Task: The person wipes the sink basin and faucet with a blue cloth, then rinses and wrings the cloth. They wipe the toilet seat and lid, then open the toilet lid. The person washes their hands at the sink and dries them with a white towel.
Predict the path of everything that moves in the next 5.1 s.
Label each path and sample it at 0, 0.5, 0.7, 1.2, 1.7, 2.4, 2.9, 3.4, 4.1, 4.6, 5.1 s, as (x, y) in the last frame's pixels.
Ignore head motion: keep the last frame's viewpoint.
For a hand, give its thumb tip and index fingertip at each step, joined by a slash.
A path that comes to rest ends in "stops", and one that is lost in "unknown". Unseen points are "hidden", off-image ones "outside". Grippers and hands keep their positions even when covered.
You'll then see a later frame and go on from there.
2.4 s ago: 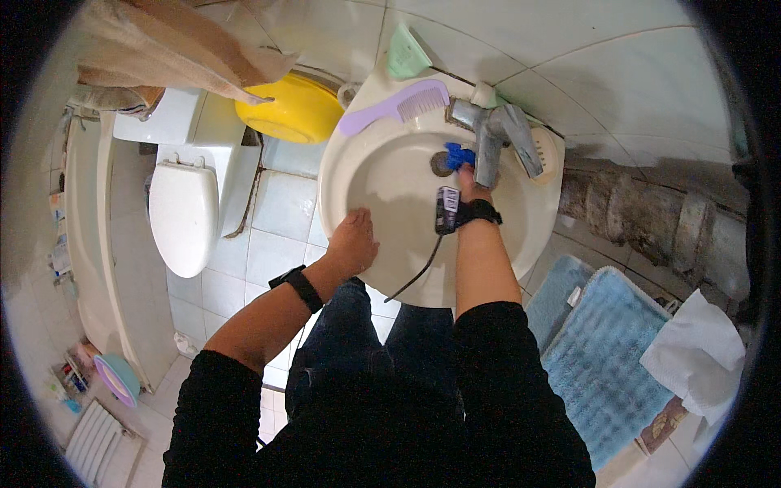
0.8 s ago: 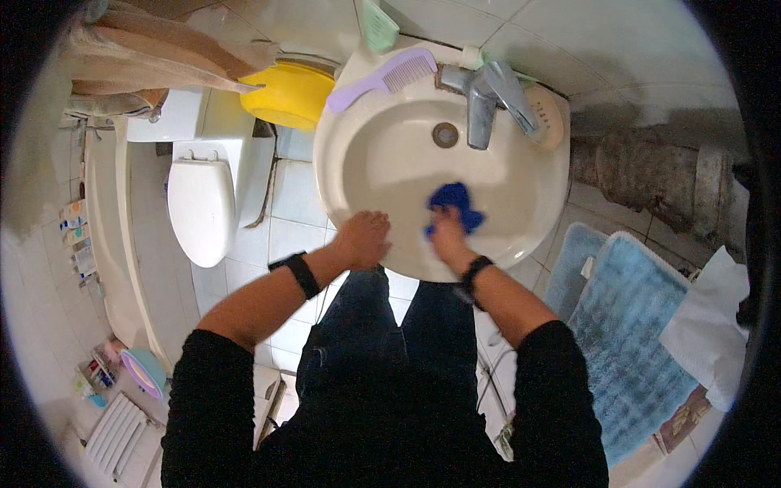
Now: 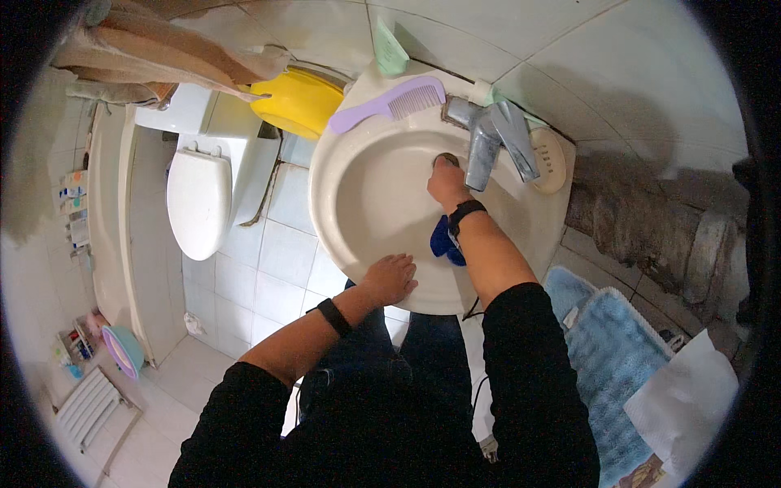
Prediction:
blue cloth: (444, 240) (444, 240) (444, 240) (444, 240) (452, 237) (452, 218) (437, 200) (438, 174) (450, 195) (428, 189) (438, 182)
left hand: (416, 283)/(411, 266) (421, 256)/(416, 241) (432, 218)/(433, 215) (460, 158)/(472, 169) (429, 189)/(441, 198) (449, 178)/(457, 188) (449, 184)/(445, 187) (432, 170)/(452, 177) (451, 179)/(466, 180) (429, 165)/(451, 176) (416, 176)/(417, 175)
right hand: (439, 181)/(440, 162) (464, 189)/(468, 180) (508, 177)/(521, 186) (471, 180)/(466, 173) (469, 215)/(483, 210) (450, 169)/(452, 179) (442, 174)/(441, 186) (475, 168)/(466, 163) (458, 171)/(453, 185) (441, 183)/(447, 180) (469, 179)/(467, 177)

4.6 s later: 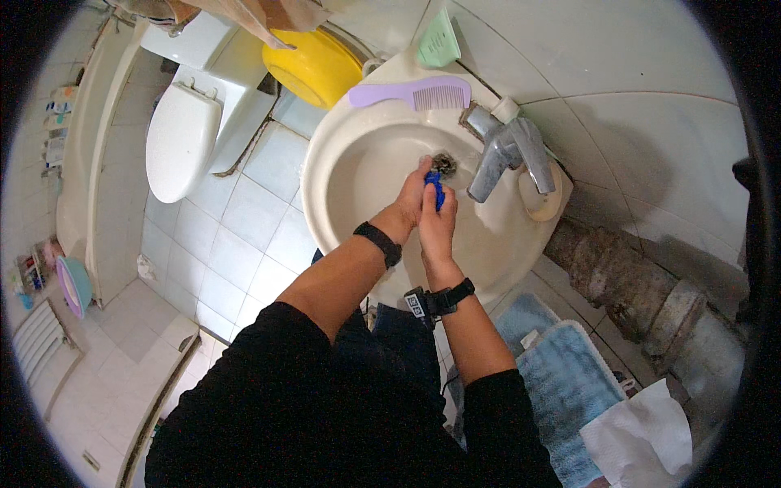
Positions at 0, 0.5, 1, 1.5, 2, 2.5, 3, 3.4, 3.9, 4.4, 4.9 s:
blue cloth: (434, 188) (445, 184) (352, 211) (443, 195) (440, 197) (427, 204) (449, 150) (447, 146) (481, 177) (489, 190) (497, 187)
left hand: (429, 161)/(448, 178) (415, 169)/(414, 168) (351, 164)/(358, 161) (393, 264)/(391, 241) (434, 167)/(443, 182) (423, 173)/(435, 183) (361, 169)/(354, 161) (347, 174)/(348, 168) (340, 173)/(343, 168) (345, 175)/(347, 171) (351, 181)/(352, 177)
right hand: (437, 182)/(442, 180) (463, 185)/(460, 182) (355, 237)/(353, 221) (452, 190)/(457, 185) (436, 180)/(437, 183) (444, 181)/(434, 179) (442, 147)/(439, 146) (435, 133)/(424, 128) (482, 178)/(481, 173) (495, 189)/(493, 182) (510, 182)/(506, 178)

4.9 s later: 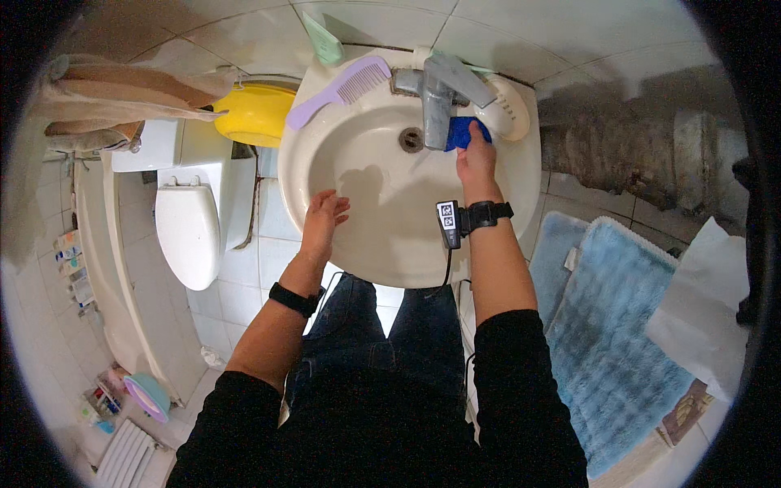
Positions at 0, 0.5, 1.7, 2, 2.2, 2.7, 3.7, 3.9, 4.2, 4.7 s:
blue cloth: (464, 132) (484, 157) (407, 193) (408, 196) (407, 197) (431, 201) (501, 200) (523, 181) (493, 112) (489, 165)
beige oval soap dish: (504, 110) (504, 110) (507, 110) (520, 108) (517, 103) (513, 96) (506, 123) (473, 187) (420, 223) (410, 219)
left hand: (332, 194)/(334, 190) (333, 195)/(338, 193) (402, 184)/(402, 173) (403, 186)/(402, 177) (401, 187)/(401, 179) (425, 195)/(423, 185) (485, 132)/(480, 139) (446, 194)/(442, 198) (392, 230)/(390, 234) (381, 224)/(381, 230)
right hand: (477, 121)/(472, 120) (501, 165)/(497, 165) (518, 136)/(512, 147) (524, 132)/(516, 143) (532, 126)/(525, 136) (500, 142)/(499, 141) (523, 191)/(513, 187) (547, 179)/(537, 172) (475, 124)/(481, 97) (495, 176)/(489, 145)

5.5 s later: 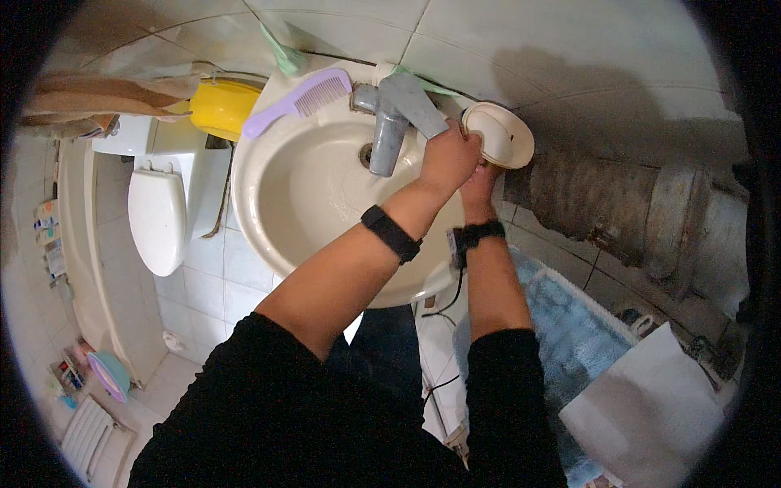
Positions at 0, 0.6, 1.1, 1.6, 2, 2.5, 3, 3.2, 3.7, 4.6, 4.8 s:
blue cloth: (413, 201) (391, 207) (380, 178) (381, 192) (372, 179) (375, 176) (375, 177) (377, 179) (376, 175) (390, 184) (381, 181)
left hand: (475, 131)/(458, 133) (426, 178)/(420, 159) (370, 157)/(385, 170) (366, 169)/(381, 167) (353, 166)/(375, 170) (381, 171)/(390, 174) (355, 167)/(358, 165) (377, 172)/(383, 173) (374, 170)/(385, 180) (378, 172)/(388, 177) (391, 189)/(388, 181)
right hand: (456, 153)/(462, 142) (406, 197)/(406, 187) (356, 172)/(363, 176) (393, 163)/(386, 165) (368, 187)/(378, 171) (369, 157)/(380, 169) (383, 173)/(384, 173) (350, 172)/(365, 174) (374, 165)/(380, 172) (360, 178)/(372, 185) (362, 160)/(371, 177)

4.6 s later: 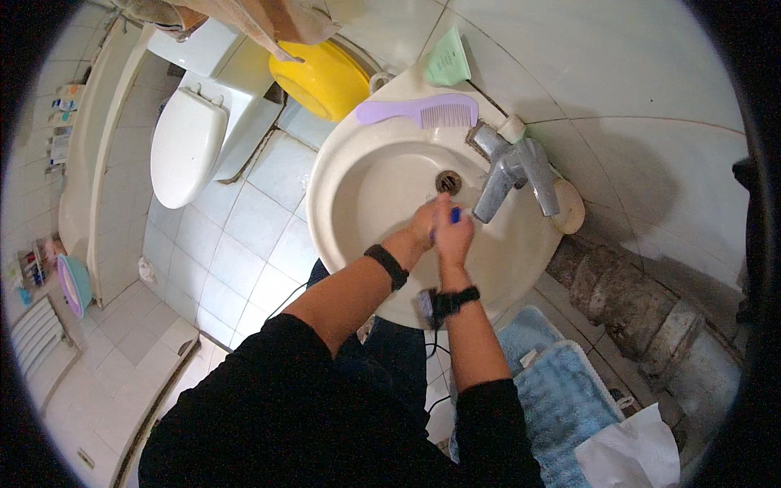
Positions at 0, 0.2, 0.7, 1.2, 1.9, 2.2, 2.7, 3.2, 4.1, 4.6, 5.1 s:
blue cloth: (454, 216) (448, 210) (440, 205) (444, 211) (449, 213) (438, 208) (447, 205) (413, 236) (452, 136) (369, 184) (393, 163)
purple comb: (417, 111) (417, 111) (417, 111) (417, 111) (417, 111) (417, 111) (417, 111) (427, 101) (306, 112) (402, 107) (430, 102)
left hand: (445, 199)/(450, 206) (452, 220)/(449, 210) (430, 185)/(436, 183) (449, 188)/(459, 201) (381, 188)/(400, 163) (350, 232)/(355, 183) (370, 201)/(385, 190) (392, 110)/(410, 92) (258, 141)/(277, 119) (350, 110)/(382, 98) (386, 96)/(418, 91)
right hand: (435, 201)/(440, 211) (445, 187)/(441, 203) (459, 202)/(455, 193) (454, 192)/(445, 198) (468, 204)/(458, 197) (460, 204)/(452, 199) (463, 190)/(459, 191) (420, 215)/(422, 215) (422, 108)/(442, 105) (325, 208)/(324, 189) (347, 171)/(345, 157)

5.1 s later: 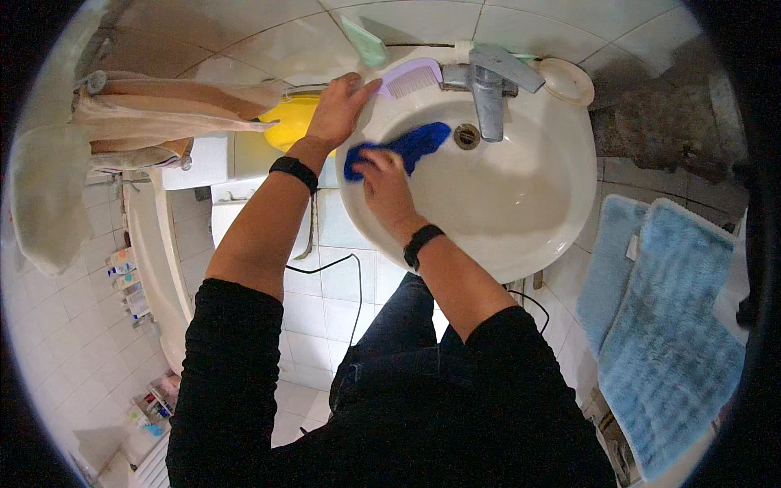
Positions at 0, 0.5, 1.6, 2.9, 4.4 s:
blue cloth: (403, 149) (452, 209) (504, 226) (509, 137) hidden
left hand: (359, 104)/(377, 82) (377, 180)/(375, 146) (451, 125)/(470, 132) (458, 152)/(458, 148) (474, 155)/(484, 160)
right hand: (371, 180)/(362, 170) (484, 210)/(477, 208) (522, 263)/(514, 247) (542, 164)/(537, 152) (468, 154)/(470, 164)

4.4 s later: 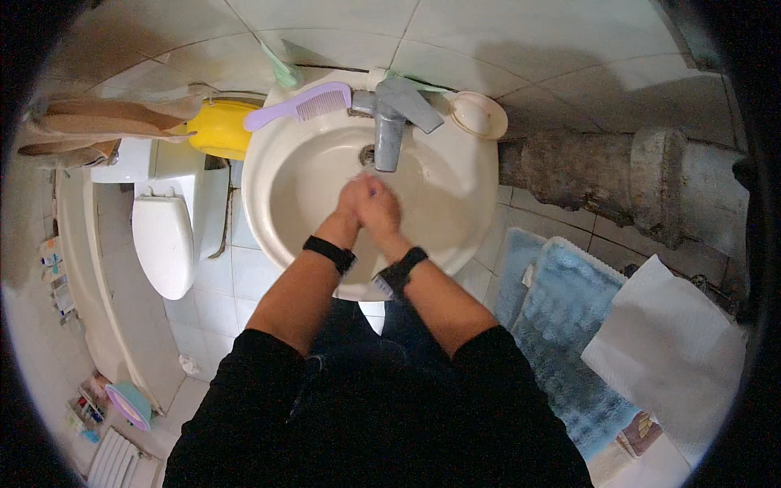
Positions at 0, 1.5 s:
left hand: (378, 176)/(387, 182) (353, 171)/(362, 176)
right hand: (370, 176)/(373, 185) (412, 149)/(405, 145)

